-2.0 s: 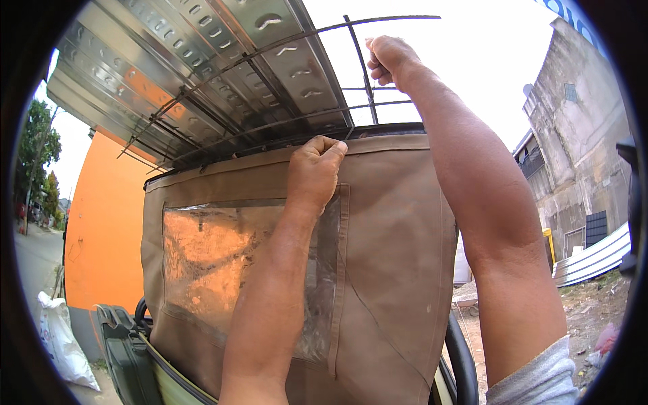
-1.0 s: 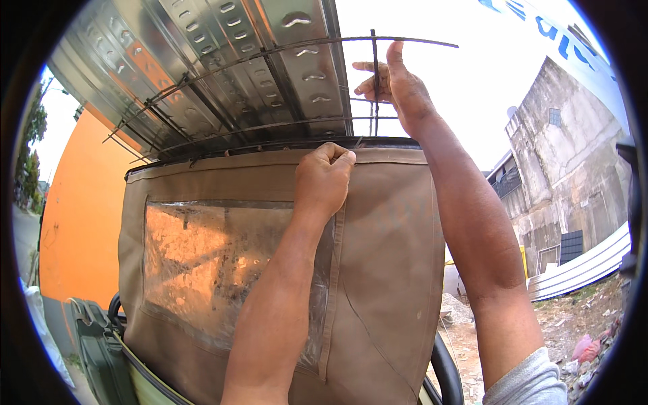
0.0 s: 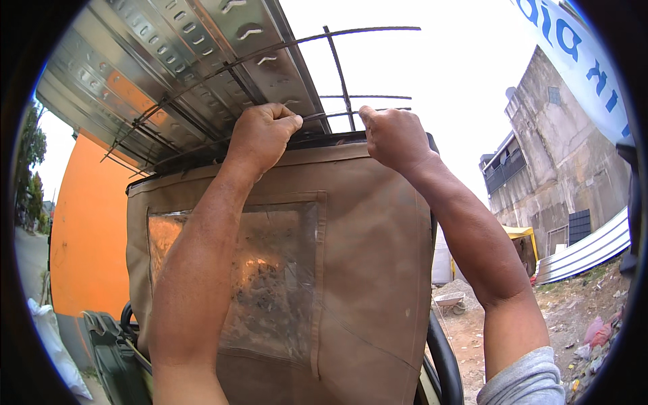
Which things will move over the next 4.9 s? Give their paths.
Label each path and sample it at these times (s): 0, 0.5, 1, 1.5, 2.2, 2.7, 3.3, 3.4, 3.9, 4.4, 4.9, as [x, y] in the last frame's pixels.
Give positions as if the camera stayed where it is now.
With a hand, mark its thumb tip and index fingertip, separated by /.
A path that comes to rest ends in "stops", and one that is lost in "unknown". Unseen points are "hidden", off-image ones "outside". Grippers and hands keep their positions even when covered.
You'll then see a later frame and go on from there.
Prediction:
thin metal tie wire: [329, 114] [351, 122] [357, 169] [381, 187] [337, 151] [346, 182] [425, 212] [425, 213] [432, 198] [485, 210] [462, 236]
left hand: [298, 120]/[296, 128] [365, 138]/[360, 144] [364, 174]/[362, 176] [341, 114]/[338, 130] [344, 105]/[333, 127] [337, 110]/[321, 113] [324, 107]/[331, 120] [319, 107]/[327, 119] [323, 93]/[310, 107] [423, 191]/[395, 202] [428, 184]/[419, 194]
right hand: [373, 126]/[368, 124] [319, 121]/[318, 125] [347, 123]/[338, 135] [377, 127]/[370, 119] [339, 162]/[331, 156] [381, 209]/[361, 206] [462, 237]/[445, 240] [463, 238]/[448, 240] [470, 223]/[458, 216] [500, 228]/[485, 225] [493, 255]/[481, 253]

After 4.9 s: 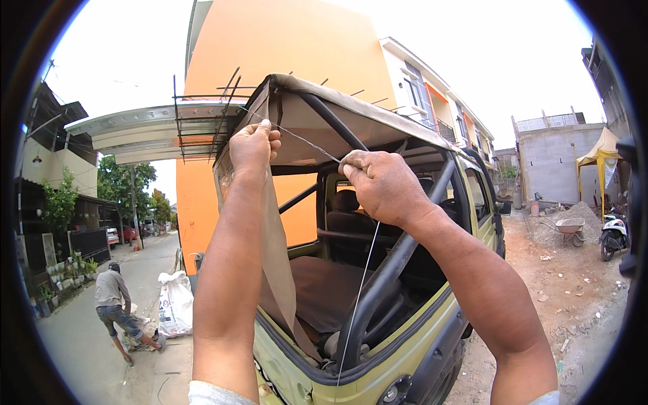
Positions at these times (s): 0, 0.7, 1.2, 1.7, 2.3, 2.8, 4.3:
thin metal tie wire: [319, 149] [349, 78] [341, 118] [291, 88] [284, 132] [295, 180] [314, 100]
left hand: [265, 120]/[271, 127] [292, 83]/[301, 96] [287, 88]/[304, 94] [300, 103]/[308, 111] [289, 147]/[289, 152] [188, 182]/[191, 184] [261, 87]/[257, 87]
right hand: [348, 165]/[347, 164] [396, 80]/[394, 77] [360, 133]/[363, 139] [332, 138]/[341, 142] [301, 146]/[291, 135] [310, 158]/[312, 153] [310, 112]/[302, 120]

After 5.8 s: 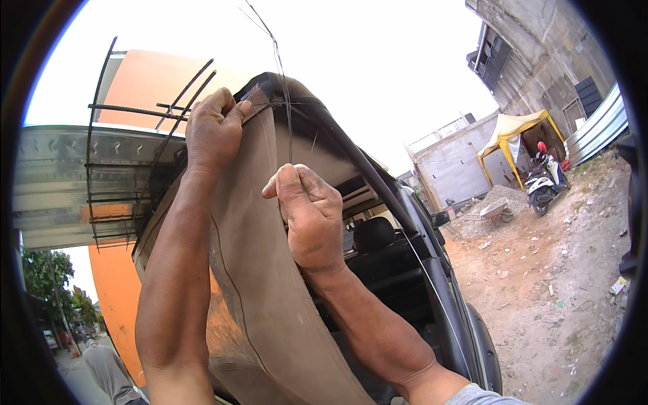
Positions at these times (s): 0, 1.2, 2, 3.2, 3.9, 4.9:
thin metal tie wire: [289, 116] [293, 103] [309, 94] [289, 100] [258, 103] [242, 106]
left hand: [244, 101]/[224, 118] [317, 128]/[310, 124] [317, 106]/[309, 115] [315, 101]/[305, 104] [212, 115]/[220, 115] [168, 129]/[167, 105]
right hand: [282, 168]/[270, 196] [289, 32]/[268, 66] [322, 10]/[328, 18] [307, 80]/[308, 77] [277, 78]/[279, 82] [210, 59]/[208, 55]

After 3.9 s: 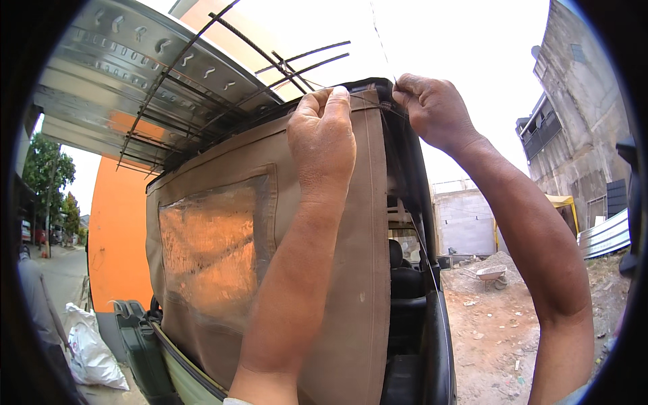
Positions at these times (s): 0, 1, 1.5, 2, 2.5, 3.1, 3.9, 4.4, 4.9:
thin metal tie wire: [377, 101] [351, 95] [294, 65] [295, 75] [287, 65] [303, 81] [304, 72] [347, 90] [340, 92]
left hand: [341, 92]/[340, 95] [271, 81]/[276, 58] [274, 81]/[280, 55] [271, 76]/[264, 53] [269, 61]/[265, 58] [260, 63]/[256, 65] [263, 68]/[256, 74] [257, 91]/[260, 82] [245, 103]/[243, 104]
right hand: [396, 88]/[393, 91] [342, 40]/[337, 34] [302, 53]/[299, 50] [298, 60]/[292, 43] [293, 56]/[289, 52] [333, 78]/[326, 73] [333, 82]/[330, 82] [282, 85]/[262, 69] [262, 103]/[258, 98]

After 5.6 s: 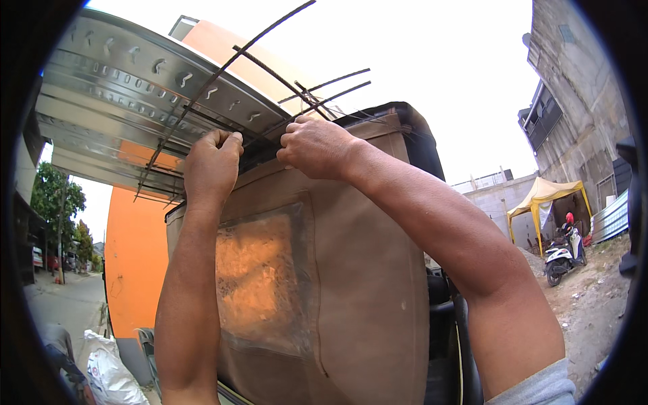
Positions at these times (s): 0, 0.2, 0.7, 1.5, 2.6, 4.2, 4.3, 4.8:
thin metal tie wire: [349, 115] [351, 116] [348, 112] [355, 114] [357, 117] [328, 108] [329, 109] [324, 104]
left hand: [235, 136]/[235, 145] [255, 127]/[254, 136] [269, 52]/[246, 27] [281, 27]/[254, 60] [268, 40]/[242, 40] [315, 104]/[306, 104] stops
right hand: [293, 159]/[291, 161] [290, 155]/[288, 159] [278, 152]/[273, 152] [266, 167]/[263, 164] [260, 150]/[267, 155] [342, 104]/[346, 96] [346, 104]/[346, 80] [362, 114]/[356, 109]

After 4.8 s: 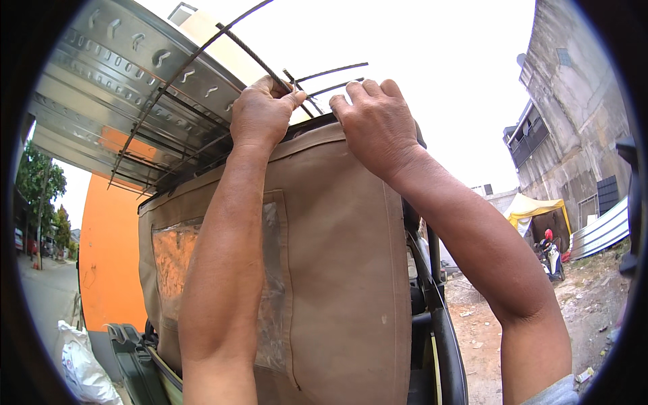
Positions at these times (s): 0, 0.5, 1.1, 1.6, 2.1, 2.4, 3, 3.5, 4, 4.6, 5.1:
thin metal tie wire: [309, 98] [322, 96] [319, 99] [317, 100] [327, 103] [332, 106] [332, 105] [328, 102] [323, 99] [316, 98] [340, 110]
right hand: [349, 111]/[343, 106] [363, 103]/[347, 100] [330, 115]/[336, 112] [333, 117]/[334, 109] [323, 133]/[333, 124] [296, 117]/[302, 122] [350, 88]/[351, 92] [346, 97]/[359, 95] [325, 118]/[336, 101] [336, 113]/[335, 114] [364, 75]/[366, 76]

